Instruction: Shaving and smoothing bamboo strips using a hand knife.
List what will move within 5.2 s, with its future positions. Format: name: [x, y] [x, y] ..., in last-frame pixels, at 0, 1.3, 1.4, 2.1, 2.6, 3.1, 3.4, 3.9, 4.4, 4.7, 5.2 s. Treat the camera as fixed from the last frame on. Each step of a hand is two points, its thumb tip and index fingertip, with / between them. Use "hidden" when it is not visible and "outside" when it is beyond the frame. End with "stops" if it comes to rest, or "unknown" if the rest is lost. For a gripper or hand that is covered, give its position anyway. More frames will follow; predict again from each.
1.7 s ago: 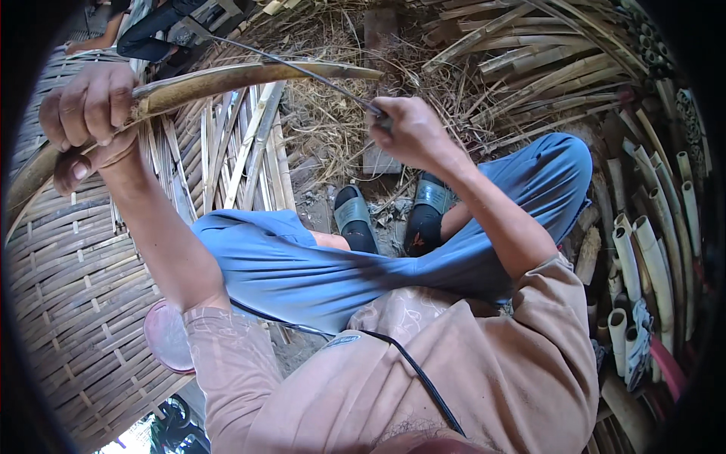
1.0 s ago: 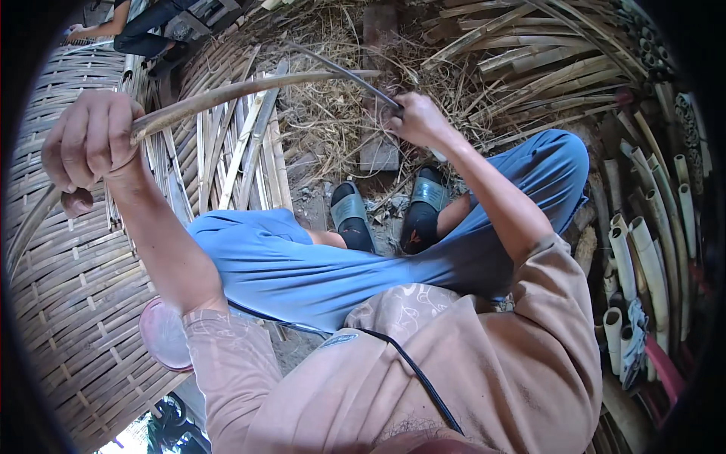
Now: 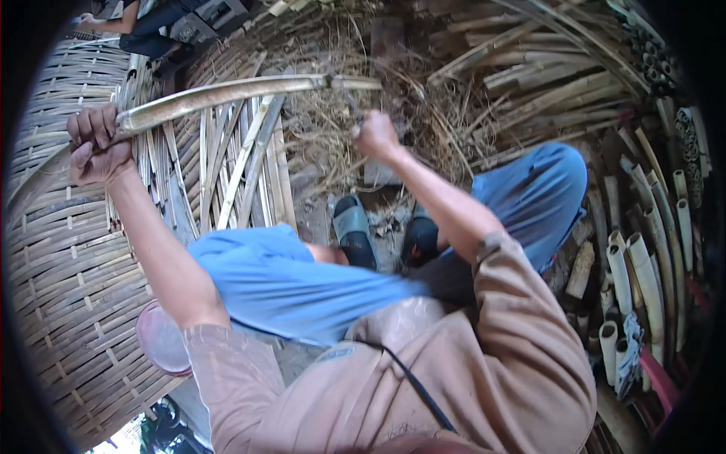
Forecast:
long steel knife: [346, 100] [390, 107] [405, 104] [375, 86] [348, 112] [404, 110] [378, 91] [369, 104] [377, 110] [391, 113] [364, 112]
long pale bamboo strip: [176, 104] [178, 99] [179, 99] [183, 85] [193, 99] [193, 103] [210, 95] [213, 103] [218, 100] [220, 103] [216, 106]
left hand: [85, 149]/[77, 144] [86, 138]/[79, 135] [85, 139]/[79, 137] [70, 115]/[83, 113] [89, 112]/[98, 123] [98, 123]/[105, 132] [109, 112]/[115, 122] [110, 123]/[114, 133] [120, 122]/[119, 134] [121, 127]/[118, 141] [125, 136]/[123, 146]
right hand: [362, 131]/[366, 124] [391, 134]/[395, 130] [402, 132]/[407, 131] [385, 123]/[392, 123] [359, 139]/[363, 136] [396, 133]/[404, 131] [384, 114]/[389, 108] [371, 125]/[375, 134] [369, 125]/[372, 134] [376, 125]/[378, 134] [373, 128]/[379, 133]

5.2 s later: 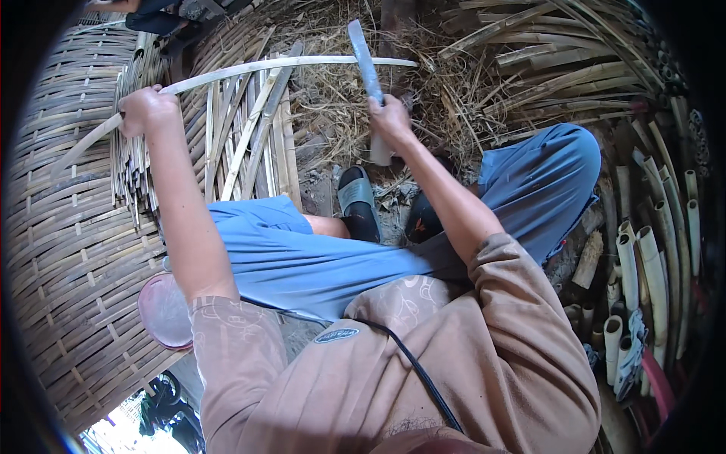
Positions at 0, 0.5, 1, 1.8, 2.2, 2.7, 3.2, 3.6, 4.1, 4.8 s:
long steel knife: [372, 82] [392, 80] [386, 78] [333, 71] [355, 68] [400, 81] [366, 77] [357, 76] [383, 76] [416, 47]
left hand: [128, 104]/[127, 115] [128, 97]/[127, 107] [120, 82]/[128, 93] [119, 83]/[130, 92] [115, 79]/[128, 88] [121, 85]/[132, 93] [125, 83]/[131, 93] [125, 86]/[132, 95] [127, 88]/[134, 97] [240, 50]/[220, 54]
right hand: [381, 98]/[387, 104] [385, 98]/[388, 105] [380, 95]/[382, 103] [362, 96]/[363, 102] [372, 93]/[374, 101] [385, 96]/[386, 106] [376, 100]/[379, 104] [373, 97]/[377, 101] [385, 92]/[392, 97] [412, 65]/[410, 73]

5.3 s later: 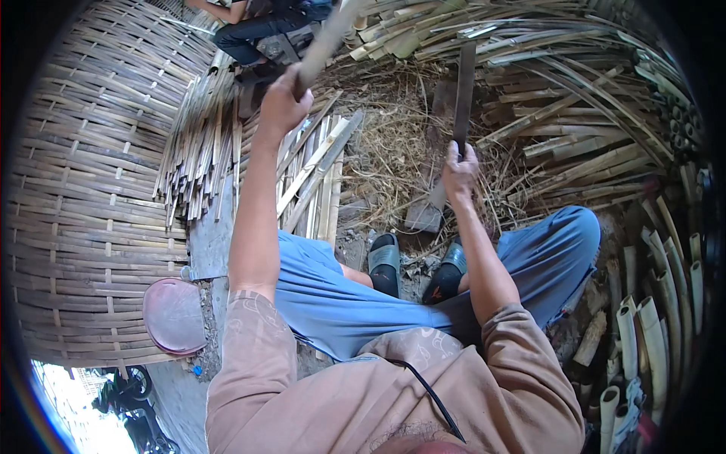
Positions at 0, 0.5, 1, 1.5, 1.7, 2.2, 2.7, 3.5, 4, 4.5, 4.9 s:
long steel knife: [462, 119] [423, 162] [439, 164] [442, 177] [441, 178] [397, 156] [422, 172] [429, 169] [422, 167] [392, 158] [402, 158]
long pale bamboo strip: [315, 57] [292, 136] [294, 84] [282, 127] [286, 104] [292, 111] [280, 117] [295, 104] [300, 100] [304, 101] [306, 97]
left hand: [309, 90]/[302, 67] [340, 149]/[351, 145] [385, 142]/[391, 133] [286, 114]/[313, 108] [228, 99]/[259, 83] [208, 77]/[215, 84] [198, 93]/[198, 95] [213, 69]/[210, 71] [211, 70]/[212, 71] [205, 78]/[210, 80] [215, 56]/[233, 70]
right hand: [453, 144]/[453, 148] [429, 181]/[435, 183] [439, 189]/[443, 192] [438, 196]/[443, 201] [437, 196]/[441, 201] [400, 180]/[401, 185] [408, 184]/[407, 188] [424, 190]/[426, 193] [416, 194]/[418, 192] [412, 193]/[412, 191] [415, 190]/[419, 189]

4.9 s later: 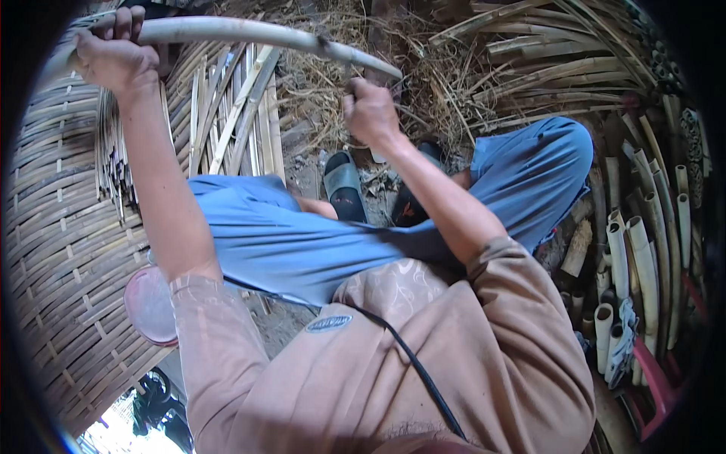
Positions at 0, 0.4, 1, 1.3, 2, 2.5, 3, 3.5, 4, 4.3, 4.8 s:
long steel knife: [340, 66] [324, 71] [378, 74] [381, 72] [403, 72] [540, 26] [540, 45] [545, 45] [540, 39] [542, 38] [554, 43]
long pale bamboo strip: [210, 27] [210, 36] [206, 35] [208, 35] [200, 33] [152, 111] [152, 111] hidden hidden hidden hidden
right hand: [363, 99]/[367, 97] [353, 105]/[357, 103] [371, 106]/[374, 104] [380, 103]/[384, 101] [398, 96]/[399, 102] [523, 31]/[516, 34] [529, 38]/[521, 38] [544, 45]/[525, 41] [540, 43]/[524, 42] [539, 39]/[523, 39] [551, 45]/[532, 38]

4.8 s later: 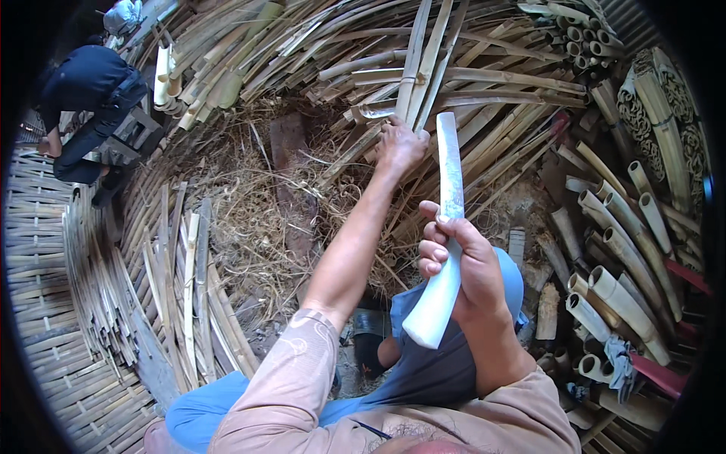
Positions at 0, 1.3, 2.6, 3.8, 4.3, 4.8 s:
long steel knife: [451, 204] [473, 204] [393, 232] [341, 217] [301, 242] [327, 224]
yellowish split bamboo strip: [432, 54] [452, 233] [216, 251] [210, 351] [142, 363] [111, 284]
greyish narrow bamboo strip: [414, 57] [384, 126] [366, 115] hidden hidden hidden
wide split bamboo strip: [446, 59] [441, 153] stops
left hand: [421, 132]/[386, 116] [332, 245]/[314, 219] [195, 407]/[195, 386] [191, 446]/[177, 421] [99, 387]/[93, 368] unknown
right hand: [446, 217]/[425, 207] [454, 198]/[447, 198] [386, 243]/[385, 249] [348, 242]/[351, 251] [320, 263]/[322, 264] [337, 255]/[339, 246]

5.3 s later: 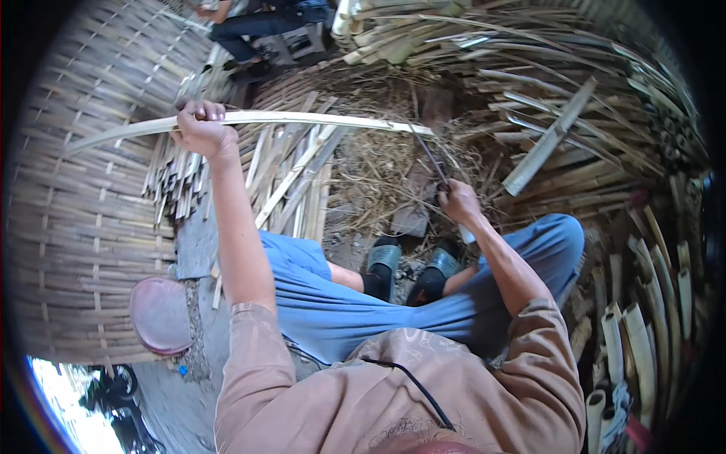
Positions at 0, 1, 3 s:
long steel knife: [437, 168] [439, 124] [435, 136]
yellowish split bamboo strip: [250, 117] [325, 42] [399, 36]
left hand: [189, 102]/[187, 104] outside outside
right hand: [442, 192]/[446, 189] [447, 155]/[448, 157] [439, 162]/[440, 168]

